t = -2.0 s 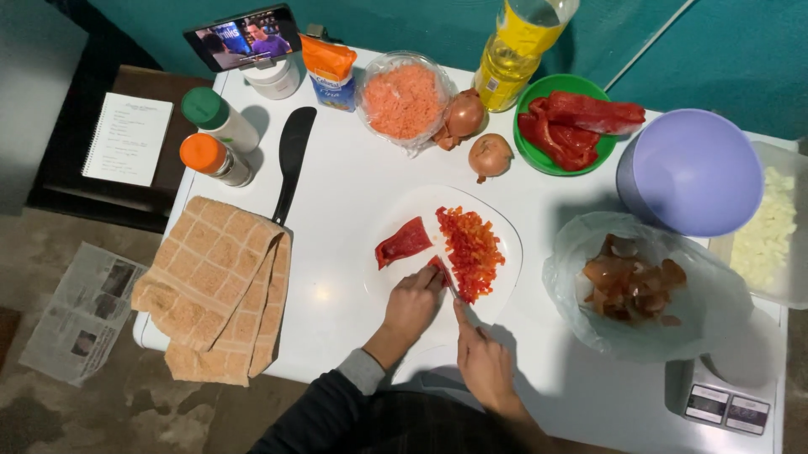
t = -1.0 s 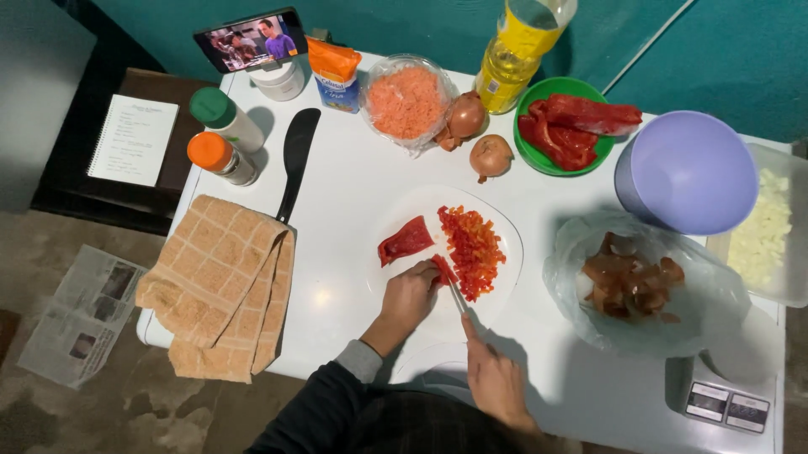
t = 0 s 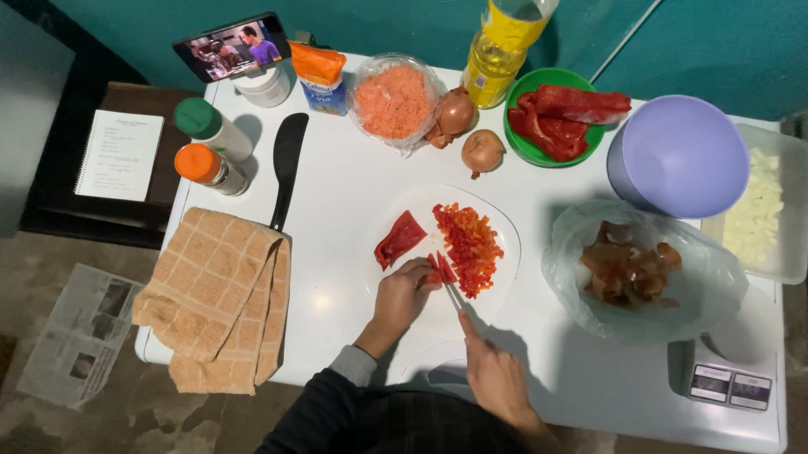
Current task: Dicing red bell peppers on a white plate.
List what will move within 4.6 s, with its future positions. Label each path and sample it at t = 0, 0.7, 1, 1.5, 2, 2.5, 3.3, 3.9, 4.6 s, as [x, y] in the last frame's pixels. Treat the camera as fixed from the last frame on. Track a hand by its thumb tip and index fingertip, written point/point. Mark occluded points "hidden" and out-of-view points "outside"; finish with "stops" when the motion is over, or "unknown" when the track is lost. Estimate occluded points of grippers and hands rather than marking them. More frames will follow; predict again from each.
small black-handled knife: [457, 303] [449, 293] [454, 300] [445, 289] [483, 307] [477, 305] [455, 272] [458, 283] [459, 294]
left hand: [438, 285]/[433, 271] [434, 280]/[433, 271] [431, 280]/[429, 274] [431, 279]/[429, 275] [431, 271]/[449, 256] [440, 280]/[448, 263] [448, 279]/[447, 272] [443, 282]/[441, 272] [442, 277]/[440, 270]
right hand: [470, 346]/[465, 311] [468, 336]/[454, 298] [473, 348]/[461, 307] [464, 337]/[452, 295] [494, 345]/[491, 312] [485, 343]/[484, 311] [470, 313]/[464, 279] [471, 322]/[467, 289] [471, 332]/[464, 300]

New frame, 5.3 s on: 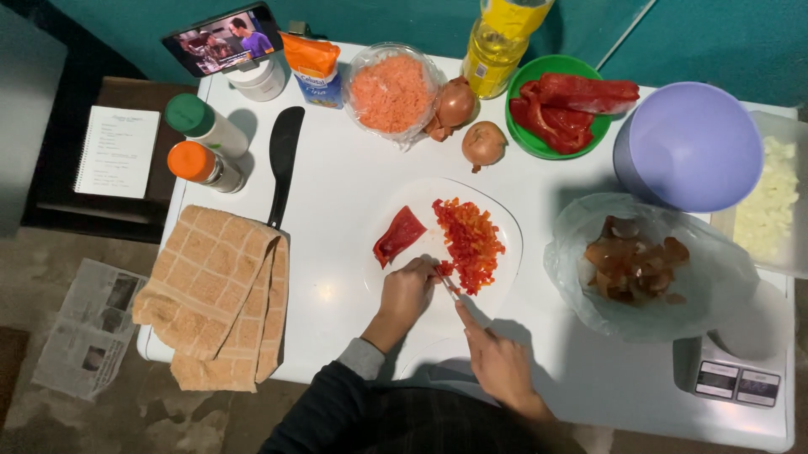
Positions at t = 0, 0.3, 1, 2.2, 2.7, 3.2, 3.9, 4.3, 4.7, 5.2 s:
small black-handled knife: [454, 295] [446, 283] [450, 295] [476, 279] [471, 286] [480, 305] [429, 241] [415, 256] [422, 249] [426, 258]
large flat red pepper piece: [399, 236] [399, 236] [399, 236] [399, 236] [403, 234] [407, 247] [399, 268] [395, 261] [401, 264] [404, 264]
left hand: [437, 279]/[434, 275] [434, 279]/[433, 278] [431, 279]/[427, 270] [425, 263]/[432, 250] [385, 271]/[392, 246] [415, 288]/[415, 268] [416, 290]/[417, 278] [420, 288]/[413, 283] stops
right hand: [467, 336]/[460, 301] [461, 320]/[450, 286] [468, 335]/[460, 296] [493, 307]/[481, 277] [486, 316]/[477, 287] [501, 341]/[492, 313] [427, 266]/[442, 255] [420, 278]/[430, 274] [427, 272]/[436, 271] [429, 283]/[446, 276]

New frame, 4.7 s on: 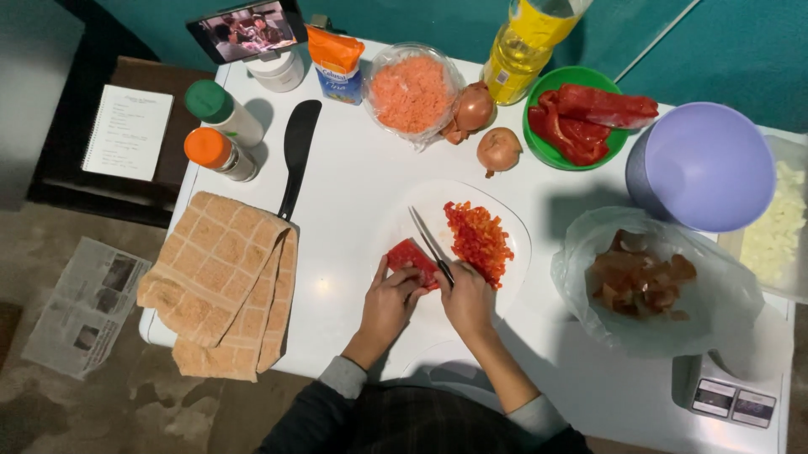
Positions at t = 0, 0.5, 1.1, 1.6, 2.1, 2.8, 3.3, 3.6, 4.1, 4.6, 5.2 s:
small black-handled knife: [433, 250] [436, 259] [435, 265] [441, 263] [442, 257] [446, 246] [451, 276] [452, 282] [462, 307] [443, 260] [457, 296]
large flat red pepper piece: [413, 264] [416, 263] [415, 266] [419, 262] [418, 263] [424, 257] stops
left hand: [425, 294]/[420, 288] [423, 289]/[419, 284] [423, 292]/[421, 287] [428, 295]/[424, 277] [433, 303]/[425, 274] [431, 297]/[433, 268] [441, 290]/[433, 262] [441, 290]/[434, 261] [442, 291]/[434, 258] stops
right hand: [437, 273]/[446, 273] [438, 283]/[455, 278] [433, 292]/[448, 288] [431, 289]/[449, 285] [437, 280]/[448, 279] [443, 272]/[453, 273] [460, 314]/[463, 279] [463, 320]/[460, 283] [476, 350]/[470, 307] [450, 297]/[448, 260] [468, 342]/[461, 296]

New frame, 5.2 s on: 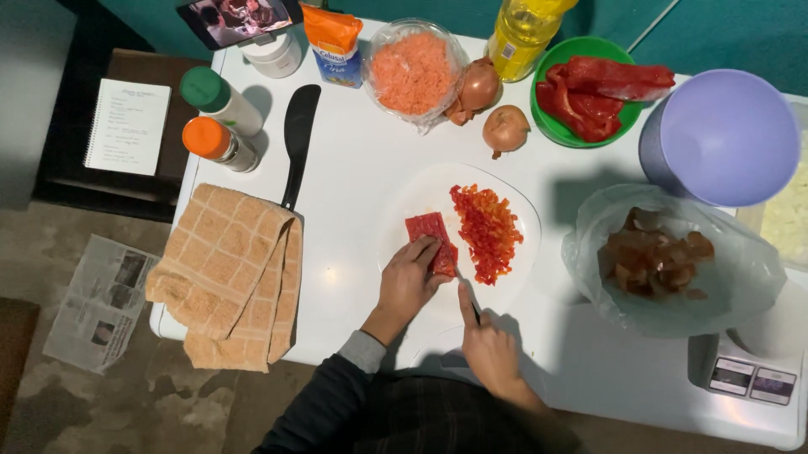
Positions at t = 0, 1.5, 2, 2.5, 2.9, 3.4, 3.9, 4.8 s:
small black-handled knife: [463, 284] [460, 282] [464, 288] [440, 240] [439, 238] [467, 309] [441, 246] [460, 281]
left hand: [450, 282]/[437, 243] [450, 280]/[430, 232] stops
right hand: [477, 330]/[468, 284] [473, 321]/[463, 279] [484, 332]/[474, 297] [451, 278]/[445, 244] [448, 278]/[444, 243] [488, 360]/[473, 316] [453, 287]/[445, 250] [480, 323]/[470, 287]

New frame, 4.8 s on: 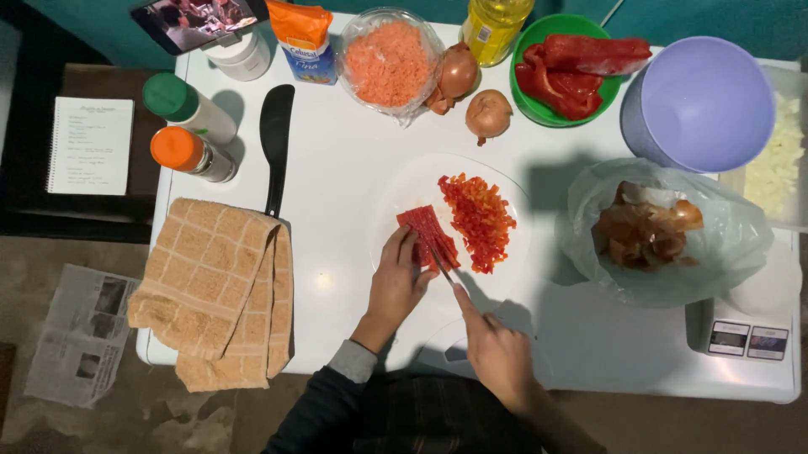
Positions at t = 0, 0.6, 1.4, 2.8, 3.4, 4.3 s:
small black-handled knife: [451, 280] [425, 248] [446, 287] [423, 258] [442, 282] [424, 261]
left hand: [434, 277]/[413, 235] [418, 262]/[415, 239] [417, 265]/[410, 236] [418, 265]/[408, 235] [422, 267]/[411, 236] [413, 263]/[413, 253]
right hand: [474, 322]/[461, 286] [446, 284]/[428, 246] [471, 332]/[457, 292] [446, 298]/[431, 259] [462, 333]/[447, 287] [444, 299]/[426, 258]

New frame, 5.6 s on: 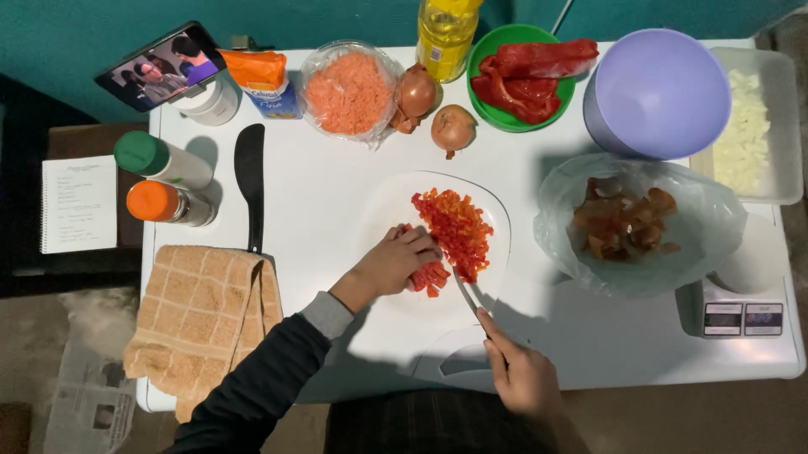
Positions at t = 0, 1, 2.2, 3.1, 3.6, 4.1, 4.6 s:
small black-handled knife: [471, 301] [458, 283] [453, 286] [452, 284] [431, 258] [447, 291] [433, 271]
large flat red pepper piece: [425, 266] [410, 252] [403, 256] stops
left hand: [410, 287]/[438, 259] [432, 266]/[430, 239] [428, 258]/[426, 246] [431, 260]/[423, 243] [423, 264]/[421, 249] stops
right hand: [486, 345]/[481, 309] [464, 321]/[465, 284] [471, 338]/[461, 293] [468, 324]/[459, 285] [454, 298]/[437, 262] [473, 340]/[457, 299] [457, 319]/[442, 278]

